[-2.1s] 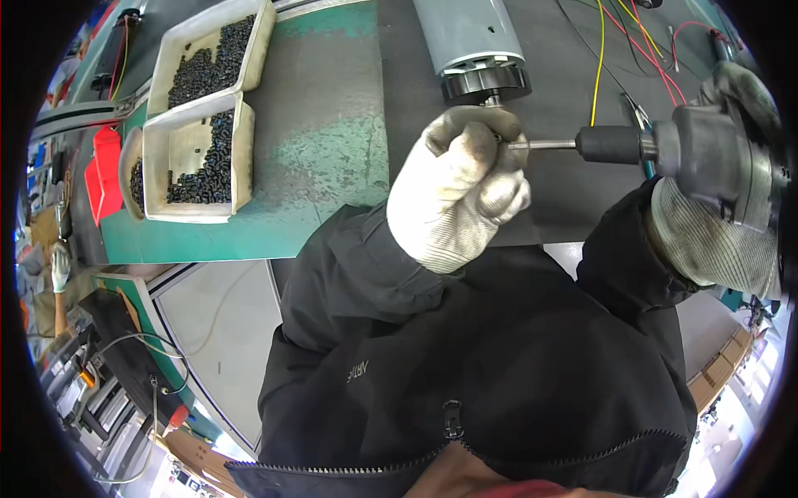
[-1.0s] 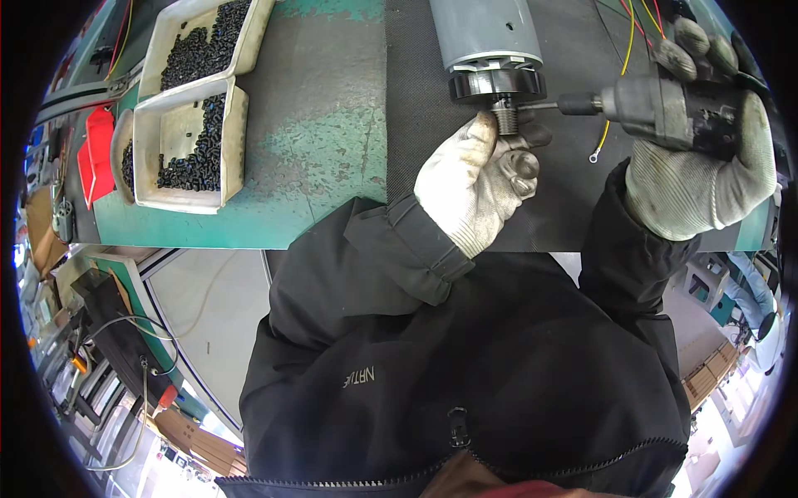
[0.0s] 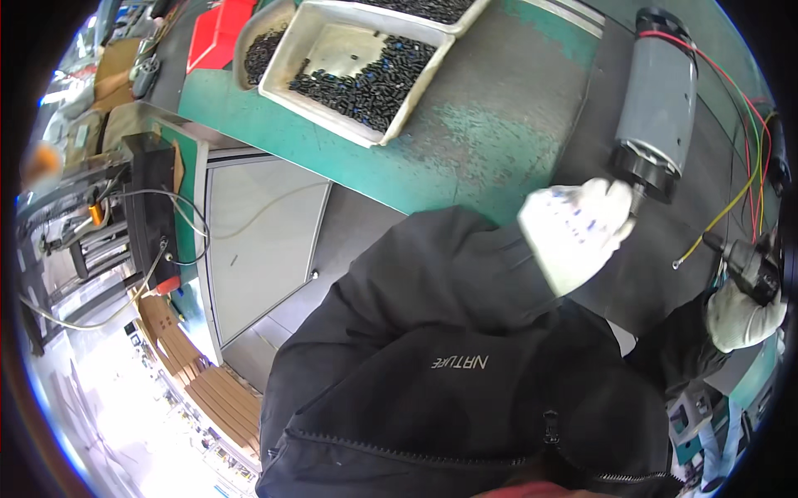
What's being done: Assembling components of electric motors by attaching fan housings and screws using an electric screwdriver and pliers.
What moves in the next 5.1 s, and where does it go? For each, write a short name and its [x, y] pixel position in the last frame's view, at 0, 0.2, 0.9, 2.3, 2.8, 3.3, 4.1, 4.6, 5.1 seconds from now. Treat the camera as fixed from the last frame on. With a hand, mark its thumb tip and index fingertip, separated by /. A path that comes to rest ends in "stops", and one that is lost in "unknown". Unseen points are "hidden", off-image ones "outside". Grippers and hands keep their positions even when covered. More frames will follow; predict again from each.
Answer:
grey electric motor with wires: [657, 106] [658, 105] [658, 105] [658, 105] [651, 136] [650, 139] [666, 124] [650, 111] [668, 100]
grey and black power screwdriver: [752, 265] [746, 274] [746, 301] [725, 302] [725, 249] [722, 234] hidden hidden hidden
blue-handled pliers: [718, 258] [718, 258] [718, 258] [718, 258] [718, 258] [718, 258] [718, 258] [718, 258] [749, 252]
small black screw: hidden hidden [654, 227] [639, 251] hidden hidden hidden hidden hidden
left hand: [618, 225]/[608, 206] [370, 50]/[350, 49] [636, 219]/[660, 207] [636, 226]/[622, 270] [617, 182]/[633, 200] [630, 185]/[630, 211] [625, 182]/[634, 195] [594, 173]/[622, 208] [431, 110]/[413, 99]

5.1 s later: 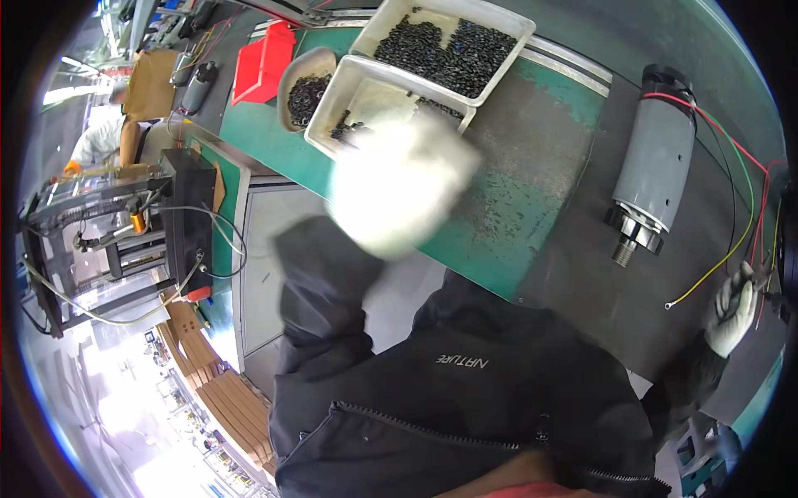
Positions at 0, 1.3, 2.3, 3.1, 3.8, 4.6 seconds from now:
grey electric motor with wires: [655, 159] [655, 159] [655, 159] [655, 159] [645, 160] [643, 140]
blue-handled pliers: [746, 284] [745, 259] [755, 276] [706, 268] [728, 159] [698, 126]
left hand: [450, 176]/[435, 163] [321, 54]/[294, 63] [307, 56]/[312, 46] [664, 237]/[665, 211] [606, 222]/[630, 244] [641, 62]/[614, 47]
right hand: [746, 280]/[743, 260] [750, 262]/[741, 234] [749, 290]/[751, 250] [713, 285]/[736, 237] [723, 116]/[713, 95] [717, 123]/[694, 102]

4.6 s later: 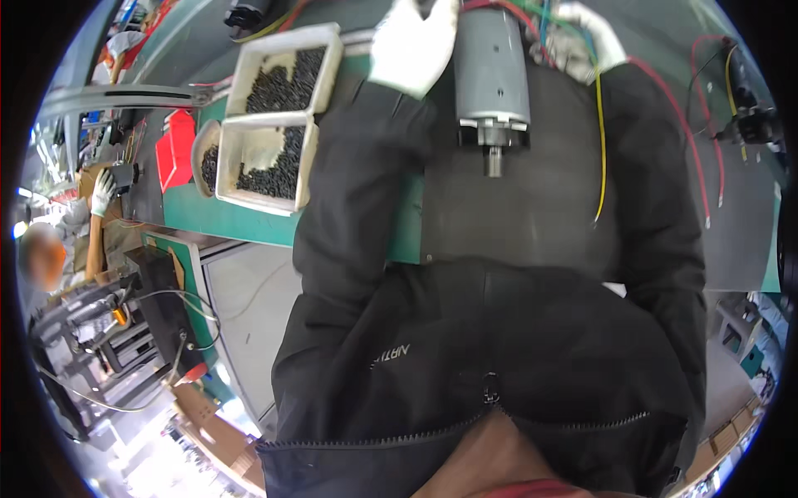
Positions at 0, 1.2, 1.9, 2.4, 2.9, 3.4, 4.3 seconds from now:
grey electric motor with wires: [491, 68] [558, 203] [617, 118] outside outside stops
grey electric motor with wires: [253, 12] [253, 12] [253, 12] [253, 12] [237, 4] outside outside
blue-handled pliers: [546, 27] [700, 191] [701, 164] stops
left hand: [452, 6]/[436, 8] [539, 333]/[567, 208] [589, 148]/[561, 38] [578, 254]/[599, 225] [615, 243]/[628, 237] [587, 253]/[589, 243] [538, 49]/[497, 8]
right hand: [563, 13]/[535, 10] [726, 156]/[681, 83] [541, 194]/[549, 129] outside [253, 15]/[266, 23] outside outside/[579, 5]

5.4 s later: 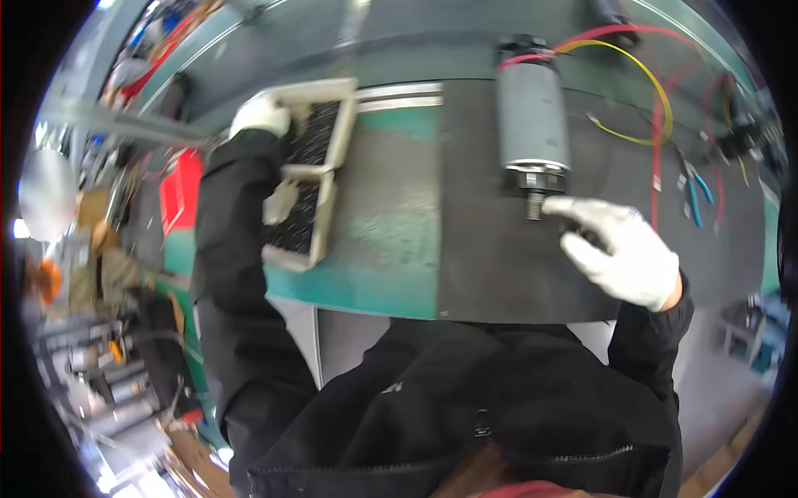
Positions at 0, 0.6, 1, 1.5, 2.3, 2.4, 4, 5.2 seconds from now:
grey electric motor with wires: [532, 116] [532, 116] [532, 116] [532, 116] [533, 141] [534, 139] [532, 152] [532, 152]
grey and black power screwdriver: [742, 139] [730, 122] [723, 217] [667, 238] [633, 188] [626, 184] [669, 174] [662, 237]
left hand: [277, 106]/[272, 101] [263, 108]/[258, 106] [477, 213]/[481, 165] [543, 236]/[548, 242] [518, 197]/[534, 210] [520, 198]/[534, 210] [448, 200]/[437, 203] [529, 238]/[546, 242]
right hand: [575, 235]/[562, 200] [724, 122]/[715, 104] unknown

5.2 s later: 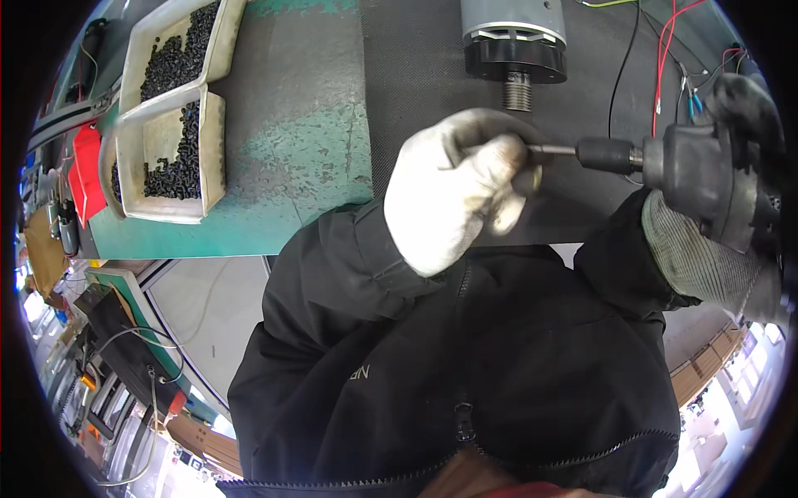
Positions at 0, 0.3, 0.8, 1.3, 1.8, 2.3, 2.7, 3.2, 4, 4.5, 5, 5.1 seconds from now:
grey electric motor with wires: [514, 22] [514, 22] [523, 16] [516, 10] [515, 22] [515, 22] [515, 22] [515, 22] [514, 18] [504, 10] [562, 11] [566, 16]
grey and black power screwdriver: [704, 174] [683, 114] [648, 83] [643, 96] [702, 141] [732, 199] [713, 201] [693, 180] [658, 86] [659, 61] [757, 131] hidden
small black screw: [526, 148] [530, 103] [465, 78] [412, 64] [463, 94] [540, 154] [537, 165] [533, 165] hidden hidden hidden hidden
left hand: [519, 141]/[536, 146] [502, 92]/[544, 119] [551, 109]/[545, 118] [546, 121]/[533, 114] [411, 71]/[411, 54] [520, 161]/[552, 131] [524, 149]/[534, 146] [518, 151]/[545, 175] [526, 96]/[540, 108] [519, 93]/[534, 104] [565, 105]/[574, 118] [576, 112]/[585, 117]

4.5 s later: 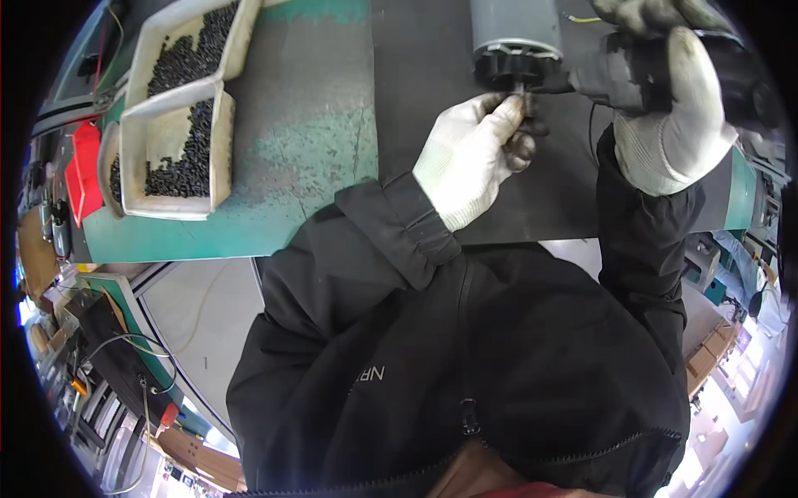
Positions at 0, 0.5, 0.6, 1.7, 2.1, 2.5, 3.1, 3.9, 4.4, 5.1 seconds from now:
grey electric motor with wires: [516, 27] [565, 31] [568, 35] [553, 5] [553, 5] [553, 5] [553, 5] [553, 5] [538, 12] [668, 158]
grey and black power screwdriver: [648, 72] [738, 132] [757, 146] hidden hidden [753, 105] stops
blue-handled pliers: [679, 115] [679, 115] [679, 115] [697, 109] [682, 94] [694, 103] [617, 44] [612, 40] outside [758, 207]
small black retaining ring: hidden hidden hidden hidden hidden hidden outside [557, 3] [657, 67] [734, 159]
left hand: [524, 102]/[536, 113] [564, 114]/[571, 126] [574, 120]/[580, 126] [115, 145]/[110, 146] [122, 134]/[116, 138] [124, 70]/[134, 59] outside outside outside unknown

